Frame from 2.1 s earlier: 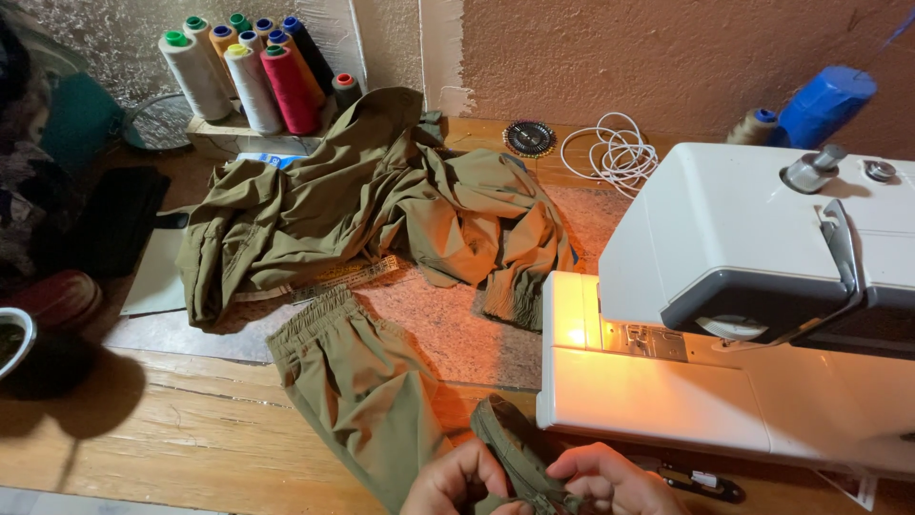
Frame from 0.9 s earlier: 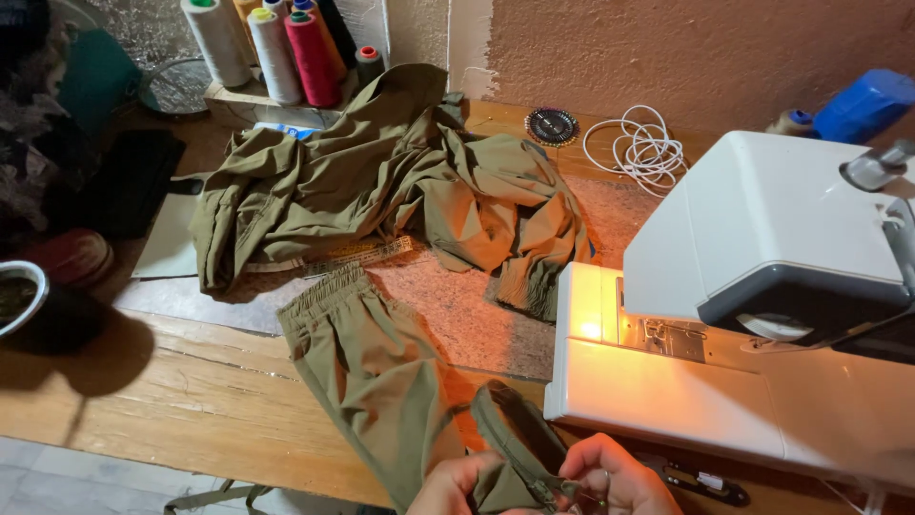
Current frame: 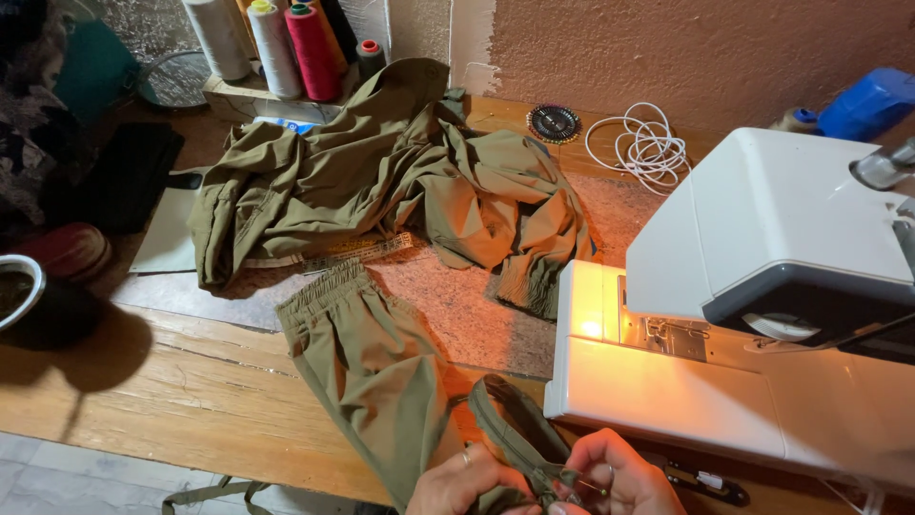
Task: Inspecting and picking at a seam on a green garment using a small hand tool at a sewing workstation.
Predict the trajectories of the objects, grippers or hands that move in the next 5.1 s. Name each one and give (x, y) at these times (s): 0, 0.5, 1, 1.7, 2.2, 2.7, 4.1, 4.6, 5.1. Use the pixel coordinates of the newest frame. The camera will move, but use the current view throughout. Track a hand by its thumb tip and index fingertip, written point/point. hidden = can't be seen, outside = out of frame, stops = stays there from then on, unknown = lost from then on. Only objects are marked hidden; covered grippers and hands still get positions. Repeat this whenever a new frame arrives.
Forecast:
left hand: (541, 505)/(527, 498) (533, 488)/(528, 483) (532, 485)/(514, 484) (528, 484)/(506, 482) (527, 483)/(506, 481) (528, 484)/(503, 484) (522, 493)/(492, 453) (521, 489)/(489, 452) (523, 483)/(492, 451)
right hand: (553, 504)/(570, 470) (555, 501)/(575, 474) (562, 507)/(569, 470) (571, 497)/(567, 460) (570, 509)/(566, 456) (569, 506)/(558, 455) (546, 508)/(554, 450) (547, 506)/(553, 452) (548, 501)/(555, 461)

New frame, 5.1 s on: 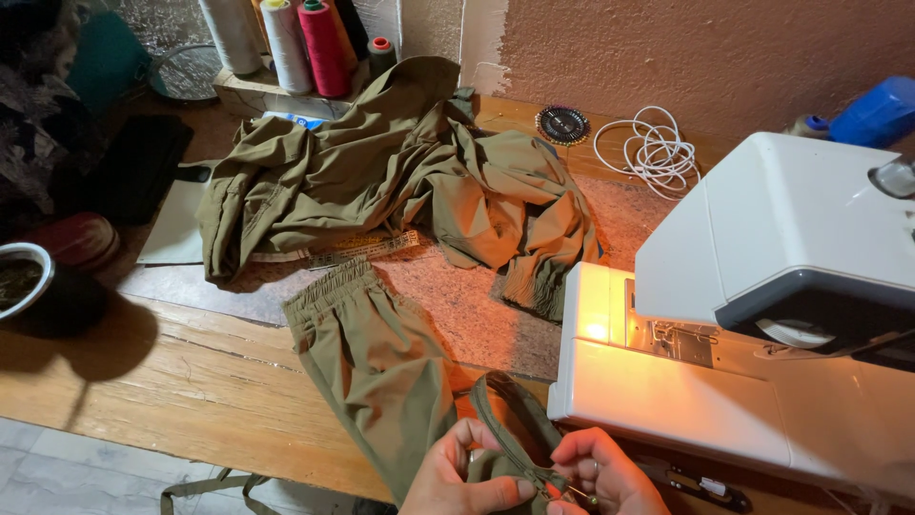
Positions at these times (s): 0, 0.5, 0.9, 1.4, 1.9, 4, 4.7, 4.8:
left hand: (526, 485)/(495, 452) (522, 511)/(542, 466) (535, 507)/(549, 477) (527, 498)/(540, 488) (528, 497)/(540, 481) (529, 496)/(528, 497) (534, 500)/(502, 504) (534, 501)/(505, 505)
right hand: (550, 504)/(557, 464) (547, 497)/(553, 469) (551, 499)/(555, 469) (564, 505)/(554, 456) (566, 509)/(556, 452) (571, 505)/(555, 456) (553, 494)/(548, 449) (558, 490)/(551, 445)

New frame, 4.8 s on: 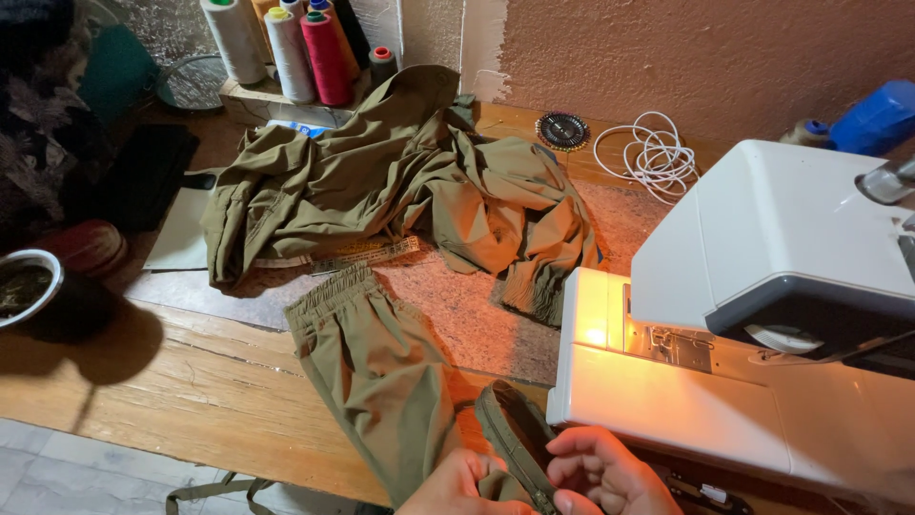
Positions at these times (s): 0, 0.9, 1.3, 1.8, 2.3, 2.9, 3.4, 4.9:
olive green zippered pant leg with elastic cuff: (397, 396) (397, 397) (402, 380) (421, 358) (409, 372) stops
left hand: (533, 506)/(503, 510) (536, 498)/(523, 498) (575, 425)/(556, 426) (588, 427)/(564, 431) (548, 474)/(554, 479) (547, 496)/(547, 480) (530, 483)/(482, 464) (542, 471)/(485, 463)
right hand: (557, 496)/(551, 451) (554, 484)/(552, 447) (585, 472)/(604, 418) (683, 456)/(686, 432) (593, 481)/(571, 448) (563, 494)/(566, 456) (564, 498)/(569, 459) (566, 508)/(569, 447)

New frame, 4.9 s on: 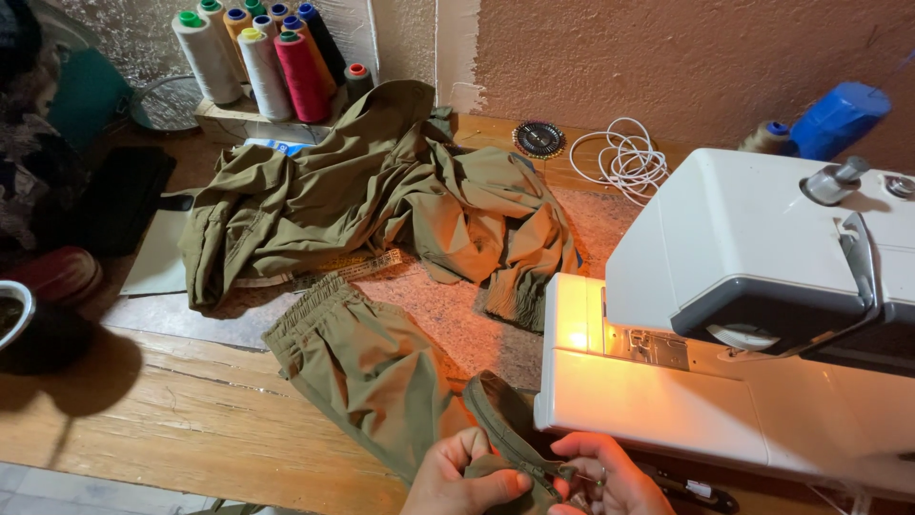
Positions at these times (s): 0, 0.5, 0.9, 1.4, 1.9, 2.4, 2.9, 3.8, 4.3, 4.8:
left hand: (528, 478)/(471, 473) (527, 478)/(468, 474) (526, 476)/(466, 474) (531, 501)/(466, 477) (531, 490)/(461, 471) (531, 486)/(472, 471) (535, 489)/(470, 470) (534, 490)/(469, 471) (535, 491)/(471, 474) (528, 499)/(474, 475)
right hand: (554, 513)/(556, 452) (556, 511)/(562, 447) (554, 498)/(555, 451) (552, 499)/(552, 461) outside/(566, 446) outside/(564, 448) (576, 514)/(560, 449) outside/(558, 449) (564, 512)/(550, 455) (563, 510)/(547, 461)

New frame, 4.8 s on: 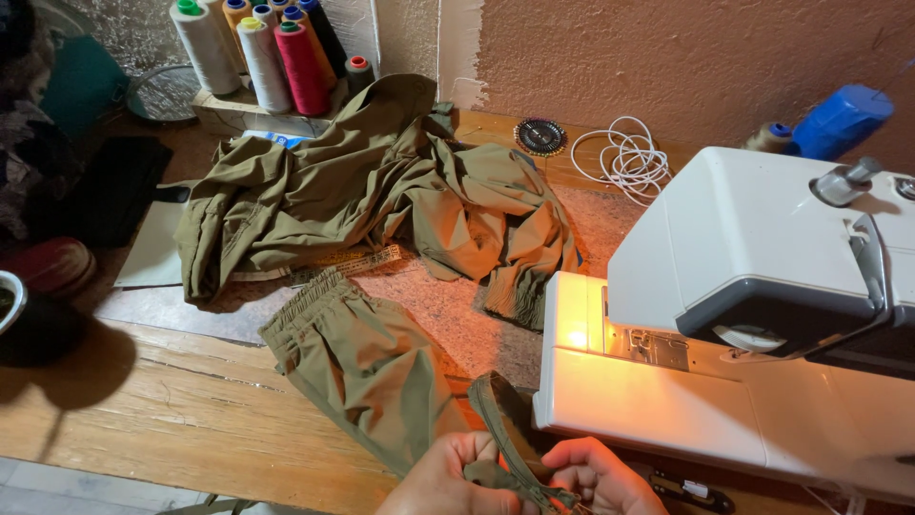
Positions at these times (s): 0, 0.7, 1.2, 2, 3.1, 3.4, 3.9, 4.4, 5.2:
left hand: (526, 500)/(472, 476) (534, 501)/(472, 476) (522, 491)/(503, 457) (507, 492)/(502, 440) (523, 505)/(515, 445) (534, 499)/(533, 427) (523, 497)/(503, 447) (528, 499)/(523, 442) (534, 494)/(517, 432)
right hand: (561, 512)/(545, 462) (566, 507)/(547, 461) (588, 501)/(568, 454) (407, 290)/(394, 276) outside (540, 491)/(534, 487) (514, 490)/(516, 483) (517, 473)/(519, 459) (580, 478)/(589, 475)

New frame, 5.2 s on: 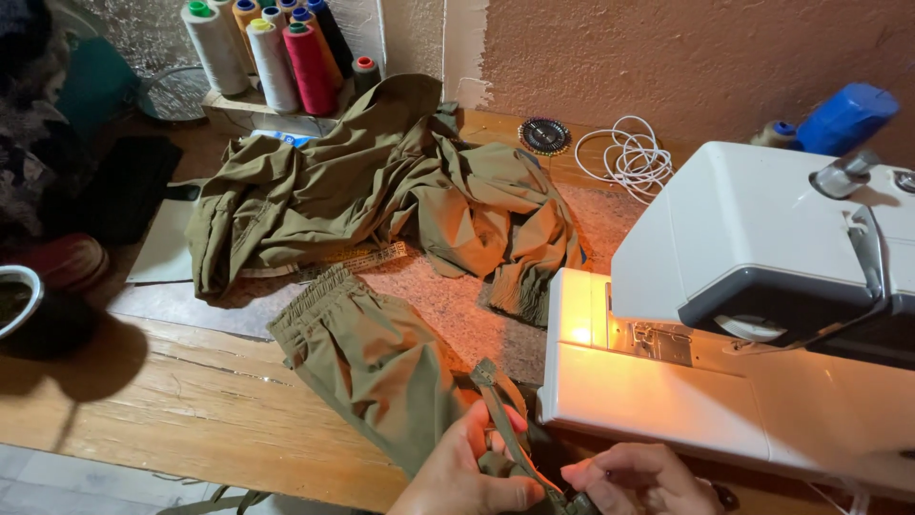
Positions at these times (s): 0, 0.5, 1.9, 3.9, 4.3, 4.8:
right hand: (585, 469)/(593, 466) (582, 474)/(588, 477) (563, 487)/(562, 487) outside/(572, 514) outside/(560, 506) (570, 505)/(542, 501)

